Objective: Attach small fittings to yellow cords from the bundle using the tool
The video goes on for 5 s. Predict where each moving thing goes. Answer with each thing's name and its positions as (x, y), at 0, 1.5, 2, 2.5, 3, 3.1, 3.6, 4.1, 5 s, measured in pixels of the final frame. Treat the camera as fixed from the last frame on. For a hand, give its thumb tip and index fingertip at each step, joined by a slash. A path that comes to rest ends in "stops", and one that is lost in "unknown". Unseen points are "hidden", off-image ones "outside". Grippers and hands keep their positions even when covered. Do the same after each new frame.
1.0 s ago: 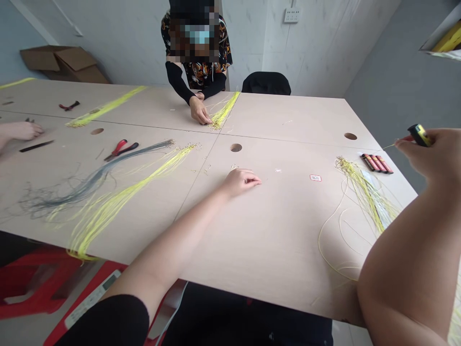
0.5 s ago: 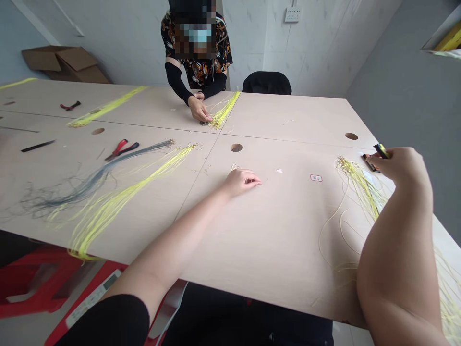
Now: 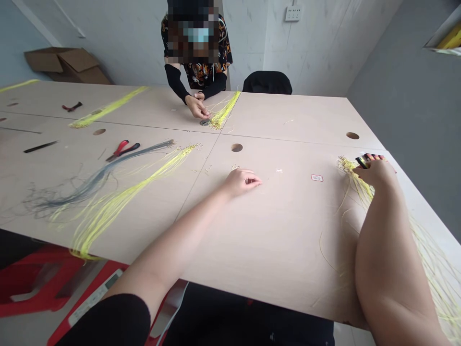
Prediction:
black and yellow lighter tool: (363, 162) hidden hidden (365, 116) (278, 164) (275, 165) stops
thin yellow cord: hidden hidden hidden (344, 216) (260, 168) (257, 170) (258, 173) (259, 174) (261, 176)
left hand: (260, 182)/(259, 186) (231, 169)/(229, 170) (230, 162)/(233, 163) (250, 168)/(251, 171) (254, 169)/(253, 168) (255, 169)/(254, 169) (256, 171)/(255, 172) (255, 174)/(256, 173) (261, 178)/(255, 183)

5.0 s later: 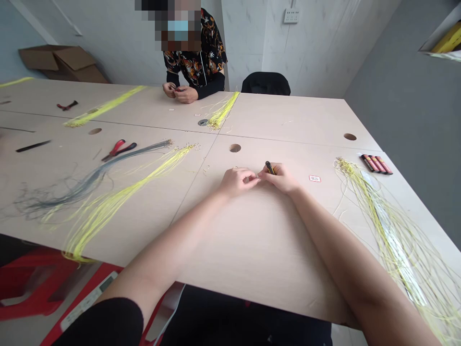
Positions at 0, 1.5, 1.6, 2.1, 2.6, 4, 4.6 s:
thin yellow cord: (259, 177) (257, 174) (257, 174) (257, 175) (257, 176) (258, 174) (254, 169)
left hand: (259, 179)/(253, 183) (256, 177)/(253, 183) (256, 176)/(253, 183) (257, 177)/(254, 184) (257, 177)/(253, 184) (256, 174)/(255, 180) (254, 167)/(252, 173)
right hand: (259, 175)/(264, 179) (260, 171)/(262, 176) (259, 172)/(261, 175) (257, 175)/(260, 175) (257, 174)/(259, 178) (260, 170)/(263, 172) (264, 160)/(270, 174)

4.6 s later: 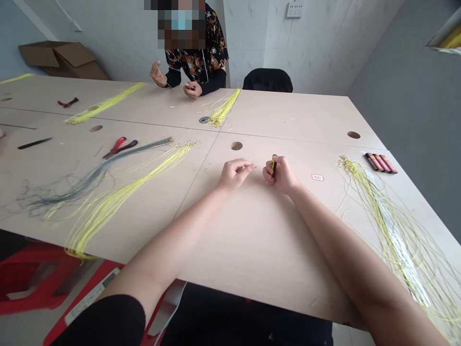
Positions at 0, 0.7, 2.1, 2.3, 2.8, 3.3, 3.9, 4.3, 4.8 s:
black and yellow lighter tool: (274, 167) (262, 176) (262, 176) (262, 176) (261, 177) (273, 164) stops
right hand: (267, 158)/(272, 172) (255, 166)/(261, 178) (255, 168)/(264, 179) (255, 168)/(264, 178) (254, 167)/(264, 178) (258, 164)/(259, 165) (256, 163)/(256, 166) stops

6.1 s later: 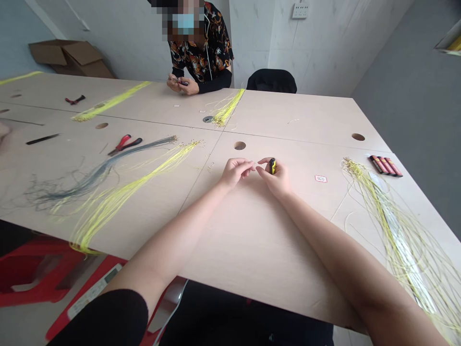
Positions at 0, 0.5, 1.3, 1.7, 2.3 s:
black and yellow lighter tool: (272, 166) (272, 167) (271, 167) (275, 164) (298, 148)
thin yellow cord: (256, 165) (256, 166) (255, 166) (259, 167) (267, 154)
left hand: (254, 162)/(254, 171) (255, 164)/(253, 173) (256, 165)/(253, 174) (258, 174)/(254, 180) (256, 173)/(258, 174)
right hand: (257, 168)/(259, 166) (256, 168)/(258, 165) (257, 167)/(257, 168) (260, 163)/(261, 166) (279, 144)/(281, 147)

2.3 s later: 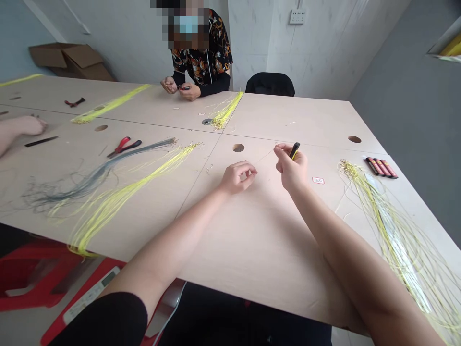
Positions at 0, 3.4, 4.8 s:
black and yellow lighter tool: (295, 151) hidden (450, 117)
left hand: (254, 175)/(256, 176) (255, 175)/(255, 179) (231, 173)/(231, 169)

